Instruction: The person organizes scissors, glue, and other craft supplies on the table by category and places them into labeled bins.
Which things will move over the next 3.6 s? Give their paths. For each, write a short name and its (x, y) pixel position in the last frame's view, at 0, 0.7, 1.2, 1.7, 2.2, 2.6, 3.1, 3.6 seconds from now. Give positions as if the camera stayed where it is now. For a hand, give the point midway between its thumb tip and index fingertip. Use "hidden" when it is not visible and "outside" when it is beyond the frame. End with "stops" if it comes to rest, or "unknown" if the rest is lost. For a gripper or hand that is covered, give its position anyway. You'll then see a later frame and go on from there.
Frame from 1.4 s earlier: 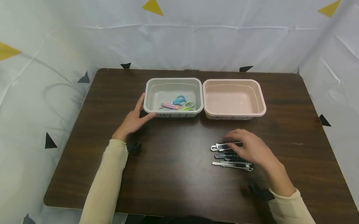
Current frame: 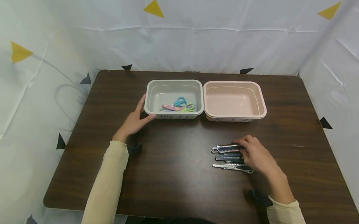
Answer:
large silver and black utility knife: (231, 148) (232, 149) (232, 149) (233, 149) (234, 138) (243, 124) (241, 106) (232, 98)
right hand: (236, 144) (237, 146) (237, 147) (238, 146) (240, 136) (248, 123) (248, 105) (237, 99)

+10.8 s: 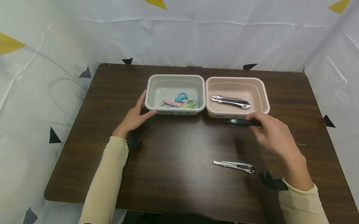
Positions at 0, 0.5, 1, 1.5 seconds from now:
black and yellow utility knife: (245, 123) (245, 107) (241, 101) (237, 102)
right hand: (247, 123) (249, 108) (244, 103) (239, 103)

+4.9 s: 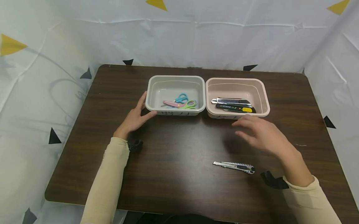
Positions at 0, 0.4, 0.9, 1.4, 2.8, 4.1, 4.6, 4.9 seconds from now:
slim silver utility knife: (234, 166) (234, 166) (234, 166) (234, 166) (234, 166) (235, 145) (238, 128) (240, 114)
right hand: (233, 129) (234, 150) (231, 163) (231, 165) (232, 165) (233, 145) (238, 127) (239, 115)

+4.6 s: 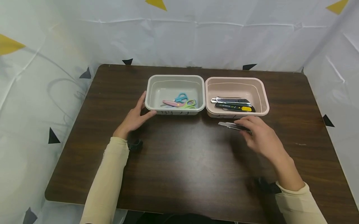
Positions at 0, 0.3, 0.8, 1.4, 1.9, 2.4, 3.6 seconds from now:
slim silver utility knife: (238, 127) (239, 114) (235, 102) (235, 106) (236, 106) (236, 108) (236, 111)
right hand: (237, 126) (238, 114) (235, 103) (236, 106) (236, 108) (236, 108) (237, 104)

